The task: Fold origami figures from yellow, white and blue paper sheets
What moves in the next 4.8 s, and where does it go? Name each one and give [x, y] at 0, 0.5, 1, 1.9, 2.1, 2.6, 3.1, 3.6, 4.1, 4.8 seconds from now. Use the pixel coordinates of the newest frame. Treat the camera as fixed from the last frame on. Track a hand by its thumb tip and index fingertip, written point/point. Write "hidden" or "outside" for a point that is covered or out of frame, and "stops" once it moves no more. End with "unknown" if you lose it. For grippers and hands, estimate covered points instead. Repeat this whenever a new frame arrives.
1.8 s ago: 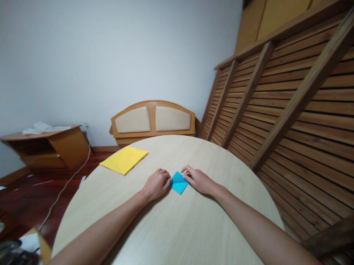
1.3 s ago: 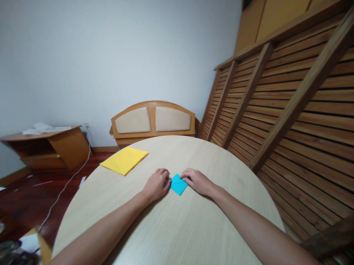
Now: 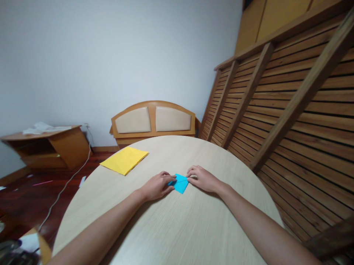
blue origami paper: [180, 183] [180, 183] [179, 180] [177, 174] stops
left hand: [174, 188]/[179, 183] [174, 188]/[179, 181] [174, 187]/[178, 180] [169, 172]/[172, 170] [168, 173]/[173, 172] [171, 172]/[174, 173] [171, 173]/[175, 173] [171, 172]/[177, 172] [173, 172]/[176, 170] [176, 176]/[175, 177]
right hand: [187, 179]/[186, 180] [188, 181]/[180, 177] [185, 178]/[182, 177] [184, 171]/[181, 169] [185, 172]/[181, 171] [184, 173]/[178, 171] [181, 173]/[176, 172] [183, 175]/[175, 171] [181, 176]/[175, 170] [180, 176]/[179, 176]

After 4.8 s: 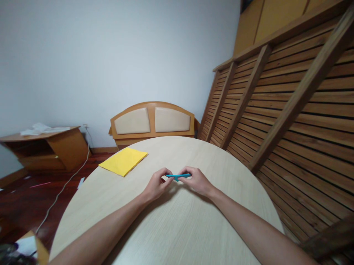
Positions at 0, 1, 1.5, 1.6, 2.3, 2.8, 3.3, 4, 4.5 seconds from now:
blue origami paper: [178, 177] [179, 181] [179, 180] [177, 176] [178, 182] [179, 186] [179, 186] [176, 176] [176, 173]
left hand: [175, 177]/[173, 178] [175, 180]/[175, 183] [176, 177]/[175, 182] [175, 176]/[174, 180] [178, 179]/[175, 183] [179, 182]/[176, 187] [179, 182]/[176, 186] [176, 176]/[174, 180] [176, 175]/[174, 177]
right hand: [178, 178]/[178, 177] [178, 175]/[176, 174] [179, 175]/[175, 169] [177, 179]/[175, 173] [178, 177]/[180, 183] [178, 176]/[179, 180] [176, 179]/[179, 180] [177, 180]/[176, 179] [178, 177]/[177, 172]

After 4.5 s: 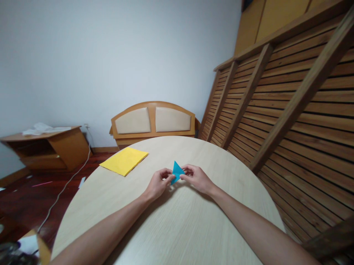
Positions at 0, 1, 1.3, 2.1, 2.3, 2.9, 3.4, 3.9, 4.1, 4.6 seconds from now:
left hand: [177, 175]/[175, 176] [179, 174]/[176, 175] [179, 176]/[177, 174] [179, 176]/[178, 173] [179, 176]/[178, 173] [179, 176]/[178, 168] [177, 175]/[176, 166] [173, 173]/[176, 168] stops

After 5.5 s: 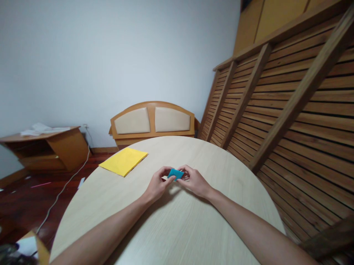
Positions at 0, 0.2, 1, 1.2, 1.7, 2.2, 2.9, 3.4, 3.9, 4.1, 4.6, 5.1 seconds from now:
left hand: [176, 176]/[174, 172] [176, 176]/[175, 176] [177, 177]/[173, 178] [177, 177]/[173, 180] [177, 178]/[175, 183] [177, 178]/[177, 180] [176, 177]/[176, 178] [176, 176]/[176, 179] [176, 176]/[175, 178] [176, 177]/[176, 179] stops
right hand: [176, 180]/[176, 173] [176, 181]/[176, 174] [176, 185]/[175, 178] [176, 184]/[175, 177] [175, 183]/[177, 182] [177, 180]/[177, 181] [177, 181]/[177, 181] [177, 184]/[177, 183] [177, 183]/[178, 184] [177, 180]/[176, 179] stops

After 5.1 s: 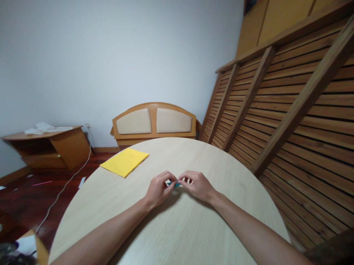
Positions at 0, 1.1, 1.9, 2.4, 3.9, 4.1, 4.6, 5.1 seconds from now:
left hand: [177, 181]/[177, 184] [175, 182]/[176, 184] [176, 184]/[177, 186] [176, 181]/[177, 183] [179, 193]/[174, 165] [179, 190]/[173, 166] [177, 183]/[172, 170] [176, 180]/[173, 175]

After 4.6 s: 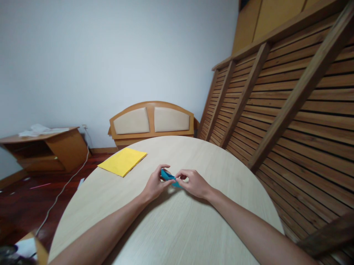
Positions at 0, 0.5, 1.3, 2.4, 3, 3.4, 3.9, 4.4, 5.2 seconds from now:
blue origami paper: [171, 177] [174, 177] [176, 178] [177, 181] [175, 175] [175, 174] [175, 173] [177, 177] [176, 182]
left hand: [175, 180]/[170, 168] [174, 177]/[171, 172] [172, 179]/[174, 180] [175, 182]/[175, 183] [177, 178]/[174, 179] [178, 179]/[174, 180] [176, 181]/[172, 179] [174, 180]/[175, 179] [174, 181]/[175, 184]
right hand: [177, 180]/[175, 181] [179, 179]/[176, 176] [180, 180]/[177, 179] [179, 183]/[176, 182] [176, 179]/[178, 170] [175, 178]/[180, 175] [177, 175]/[179, 174] [179, 179]/[181, 179] [180, 181]/[176, 181]

